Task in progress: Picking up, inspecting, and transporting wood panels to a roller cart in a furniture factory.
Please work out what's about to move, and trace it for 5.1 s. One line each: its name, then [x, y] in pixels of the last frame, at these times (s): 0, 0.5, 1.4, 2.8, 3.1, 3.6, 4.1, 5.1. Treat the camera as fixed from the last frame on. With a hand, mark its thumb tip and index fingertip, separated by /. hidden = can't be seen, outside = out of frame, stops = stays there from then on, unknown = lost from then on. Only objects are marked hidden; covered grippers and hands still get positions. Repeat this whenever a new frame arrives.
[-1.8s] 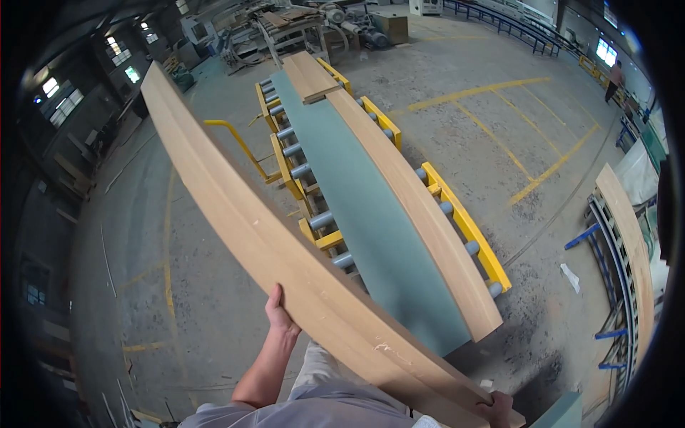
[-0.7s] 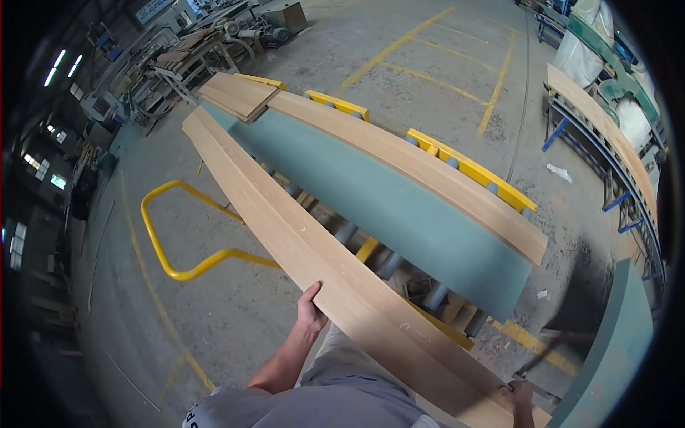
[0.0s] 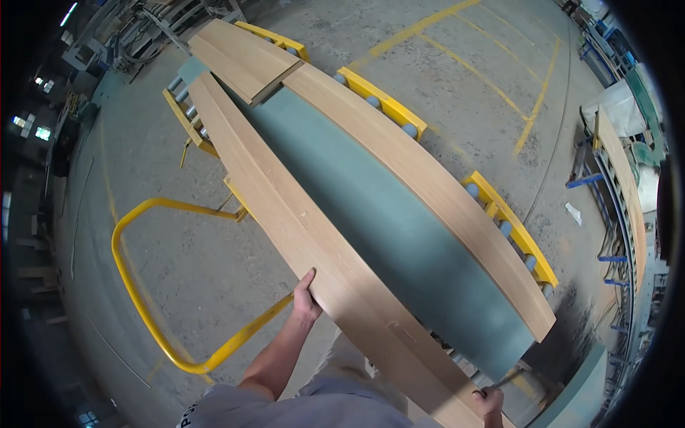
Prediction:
long light wood panel: [310, 244] [306, 204] [312, 210] [312, 203] [308, 211] [306, 207] [337, 233] [336, 188]
left hand: [313, 270]/[322, 265] [291, 188]/[294, 189] [334, 238]/[334, 242] [328, 237]/[326, 232] [328, 243]/[321, 231] [323, 238]/[319, 233] [348, 266]/[340, 253] [351, 385]/[354, 376]
right hand: [473, 392]/[482, 396] [451, 312]/[460, 315] [479, 333]/[490, 335] [475, 320]/[481, 318] [470, 326]/[474, 325] [465, 324]/[476, 320] [459, 334]/[477, 337] outside

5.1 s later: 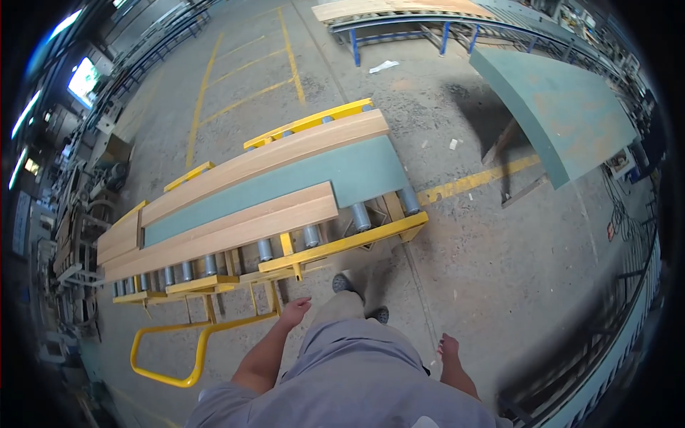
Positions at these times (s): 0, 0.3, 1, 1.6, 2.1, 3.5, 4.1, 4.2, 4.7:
left hand: [310, 306]/[310, 299] [311, 308]/[310, 303] [289, 298]/[289, 297] [308, 318]/[306, 316] [339, 307]/[339, 301] [432, 287]/[423, 286] [473, 331]/[466, 333] [471, 335]/[464, 337] [442, 320]/[437, 322]
right hand: [442, 334]/[441, 338] [423, 288]/[425, 286] [402, 238]/[405, 240] [416, 254]/[418, 256] [460, 347]/[458, 349] [527, 269]/[526, 271] [517, 226]/[515, 227] [511, 225]/[510, 227] [499, 216]/[498, 217]

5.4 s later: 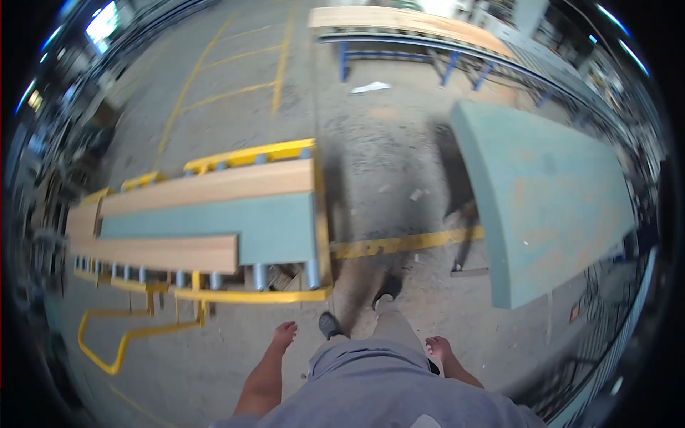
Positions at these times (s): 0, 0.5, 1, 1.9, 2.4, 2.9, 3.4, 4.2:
long light wood panel: [144, 253] [144, 253] [144, 253] [157, 260] [157, 261] [144, 259] stops
left hand: [296, 325]/[296, 323] [317, 278]/[313, 276] [238, 287]/[234, 295] [226, 259]/[231, 264] [227, 262]/[233, 267] [249, 277]/[241, 284] [270, 315]/[271, 317] [296, 310]/[294, 306]
right hand: [427, 338]/[426, 340] [448, 268]/[447, 270] [443, 279]/[444, 280] [428, 292]/[431, 295] [414, 296]/[419, 298] [417, 308]/[419, 310] [414, 310]/[416, 309] [478, 257]/[480, 247]

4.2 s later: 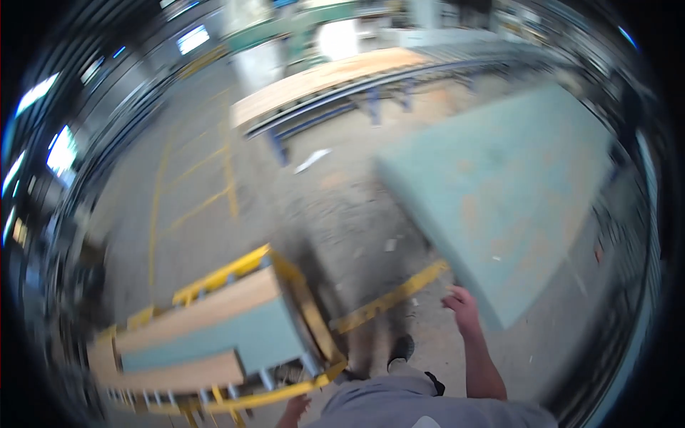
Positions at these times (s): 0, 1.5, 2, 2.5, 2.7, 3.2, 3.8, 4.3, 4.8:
small pale chalk piece: [497, 258] [328, 191] [318, 144] [251, 149] [247, 175] hidden hidden hidden hidden
left hand: [312, 395]/[310, 390] [290, 263]/[289, 262] [298, 249]/[296, 257] [314, 248]/[316, 259] [290, 240]/[291, 248] [206, 221]/[207, 228] [188, 230]/[191, 236] [167, 253]/[171, 257] [136, 266]/[141, 271]
right hand: [451, 301]/[450, 290] [329, 191]/[327, 187] [320, 143]/[316, 142] [254, 145]/[251, 148] [247, 170]/[247, 174] [273, 174]/[275, 176] [193, 175]/[194, 174] [163, 211]/[166, 212] [148, 229]/[150, 227]

